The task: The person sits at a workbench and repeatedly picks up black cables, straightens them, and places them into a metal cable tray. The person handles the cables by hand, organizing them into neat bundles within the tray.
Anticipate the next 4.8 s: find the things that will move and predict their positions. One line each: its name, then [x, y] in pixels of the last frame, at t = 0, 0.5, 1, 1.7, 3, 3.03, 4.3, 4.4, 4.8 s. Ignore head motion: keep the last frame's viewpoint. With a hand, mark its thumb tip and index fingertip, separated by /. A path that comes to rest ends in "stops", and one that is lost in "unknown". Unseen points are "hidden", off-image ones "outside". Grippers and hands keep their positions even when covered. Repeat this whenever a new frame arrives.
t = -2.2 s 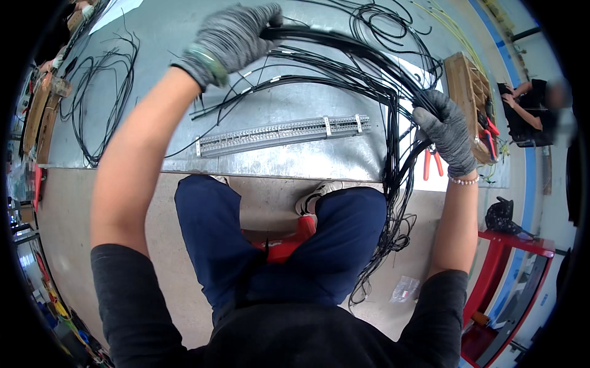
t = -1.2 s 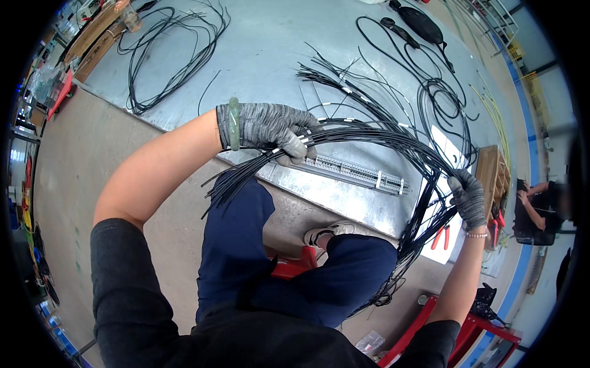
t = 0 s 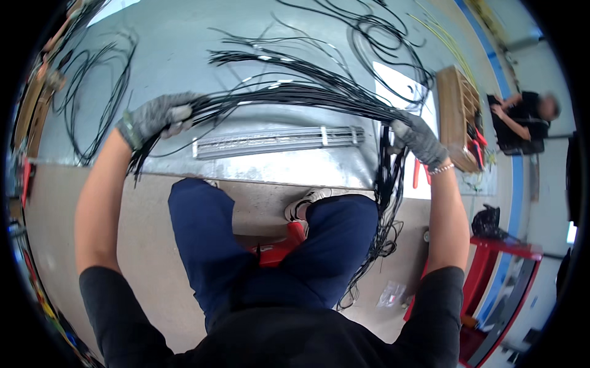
thick black cable bundle: [380, 109] [381, 156] [385, 166] [398, 236] [390, 277] [392, 279] [393, 276] [389, 260] [388, 284]
left hand: [195, 112]/[206, 102] [199, 199]/[201, 154] [376, 180]/[375, 156] [375, 259]/[396, 233] [398, 282]/[374, 269] [399, 284]/[373, 275] [388, 287]/[392, 260] [384, 272]/[377, 250] [375, 296]/[366, 287]
right hand: [394, 122]/[391, 129] [400, 162]/[389, 170] [388, 181]/[392, 156] [396, 253]/[388, 231] [400, 293]/[387, 273] [402, 292]/[386, 277] [393, 285]/[398, 267] [387, 273]/[394, 258] [388, 301]/[389, 283]

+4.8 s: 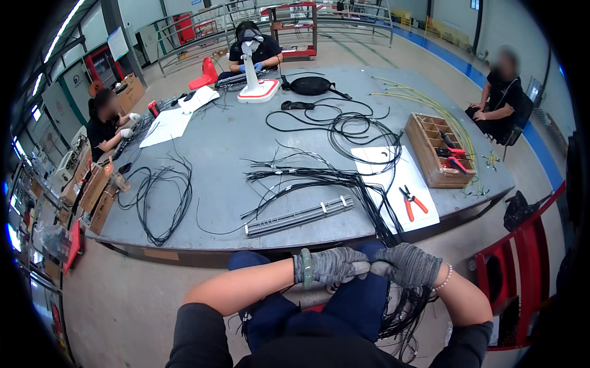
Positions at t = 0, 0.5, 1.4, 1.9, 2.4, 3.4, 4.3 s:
thick black cable bundle: [372, 262] [376, 269] [377, 263] [374, 242] [373, 255] [362, 244] [354, 241]
left hand: [364, 272]/[361, 274] [372, 280]/[361, 269] [368, 274]/[367, 267] [368, 248]/[360, 239] [365, 260]/[364, 258] [355, 251]/[346, 242] [339, 247]/[341, 238]
right hand: [372, 270]/[376, 264] [376, 272]/[378, 269] [386, 270]/[387, 263] [379, 248]/[377, 242] [379, 255]/[380, 254] [366, 244]/[366, 249] [366, 245]/[363, 244]

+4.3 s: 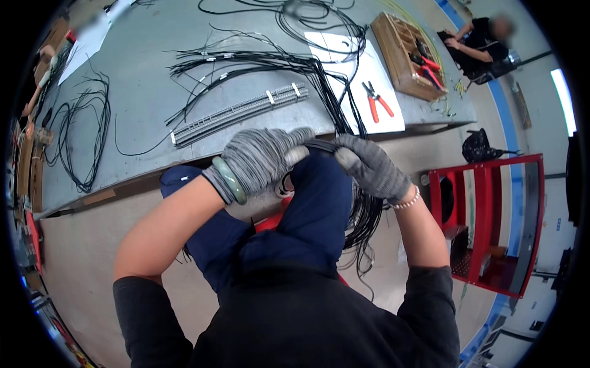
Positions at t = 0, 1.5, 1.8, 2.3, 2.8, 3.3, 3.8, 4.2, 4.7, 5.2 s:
thick black cable bundle: [322, 145] [292, 66] [293, 71] [296, 73] [297, 72] [297, 79] [316, 77] [284, 161] [307, 160] [301, 163]
left hand: [302, 152]/[302, 139] [179, 97]/[180, 107] [179, 121]/[180, 128] [182, 120]/[183, 126] [181, 121]/[182, 128] [177, 122]/[179, 127] [141, 144]/[144, 137] [259, 176]/[254, 139] [300, 170]/[296, 157] [296, 170]/[294, 160]
right hand: [340, 152]/[334, 149] [313, 69]/[314, 75] [314, 81]/[312, 78] [315, 80]/[316, 77] [316, 84]/[315, 78] [304, 85]/[306, 84] [325, 86]/[327, 81] [308, 171]/[302, 152] [317, 173]/[321, 161] [311, 170]/[314, 158]

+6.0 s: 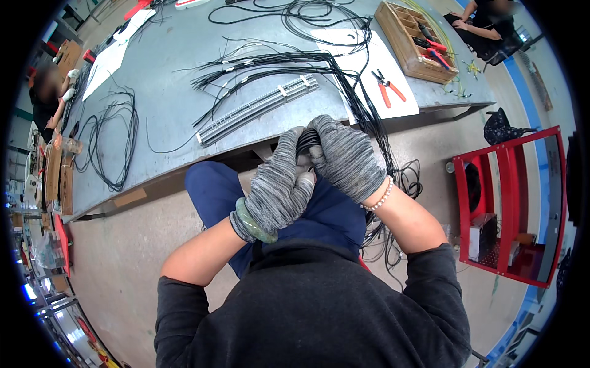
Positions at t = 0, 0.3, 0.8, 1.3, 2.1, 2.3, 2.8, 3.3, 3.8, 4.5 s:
left hand: [302, 173]/[298, 131] [317, 177]/[303, 125] [303, 148]/[303, 131] [308, 164]/[300, 127] [295, 153]/[294, 137] [294, 148]/[292, 134] [307, 171]/[300, 133] [296, 141]/[296, 125] [318, 177]/[296, 131] [307, 148]/[303, 137]
right hand: [310, 148]/[315, 129] [311, 136]/[315, 119] [317, 150]/[319, 131] [313, 144]/[316, 126] [315, 147]/[312, 132] [313, 145]/[314, 125] [315, 141]/[318, 124] [313, 140]/[308, 119] [311, 133]/[309, 119] [314, 141]/[313, 130]

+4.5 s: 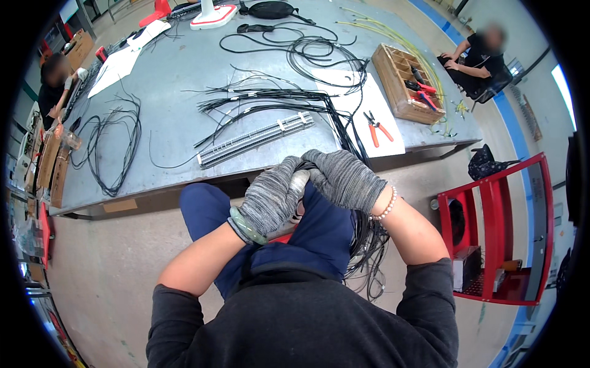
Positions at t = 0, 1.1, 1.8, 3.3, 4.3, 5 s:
thick black cable bundle: [305, 166] [319, 180] [315, 190] [312, 171] [307, 144] [305, 146]
left hand: [303, 178]/[300, 168] [310, 183]/[305, 168] [316, 195]/[312, 181] [309, 190]/[308, 171] [303, 166]/[293, 136] [304, 156]/[296, 157]
right hand: [310, 172]/[309, 163] [322, 160]/[311, 199] [324, 182]/[317, 217] [324, 159]/[319, 191] [314, 145]/[307, 142] [304, 128]/[301, 138]

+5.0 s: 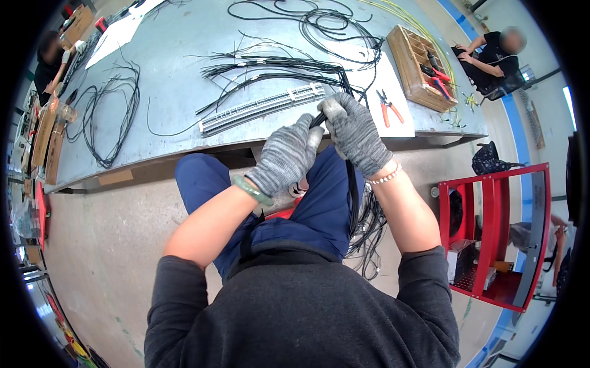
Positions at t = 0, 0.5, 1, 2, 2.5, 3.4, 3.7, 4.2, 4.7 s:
thick black cable bundle: [320, 118] [316, 124] [327, 101] [320, 87] [325, 80] [326, 83] [329, 81] [322, 78] [322, 78]
thin black cable bundle: [289, 77] [289, 77] [289, 77] [289, 77] [289, 77] [312, 77] [313, 77] [303, 78] [302, 76]
left hand: [318, 129]/[308, 128] [252, 193]/[250, 191] [235, 125]/[232, 122] [230, 103]/[225, 107] [230, 104]/[224, 107] [218, 105]/[212, 104] [217, 111]/[209, 109] [205, 97]/[198, 98] [218, 100]/[211, 96]
right hand: [322, 97]/[317, 108] [323, 110]/[317, 118] [333, 96]/[328, 103] [321, 86]/[324, 81] [365, 125]/[384, 108] [366, 96]/[374, 99] [365, 95]/[377, 100] [366, 98]/[371, 103] [368, 98]/[376, 101]

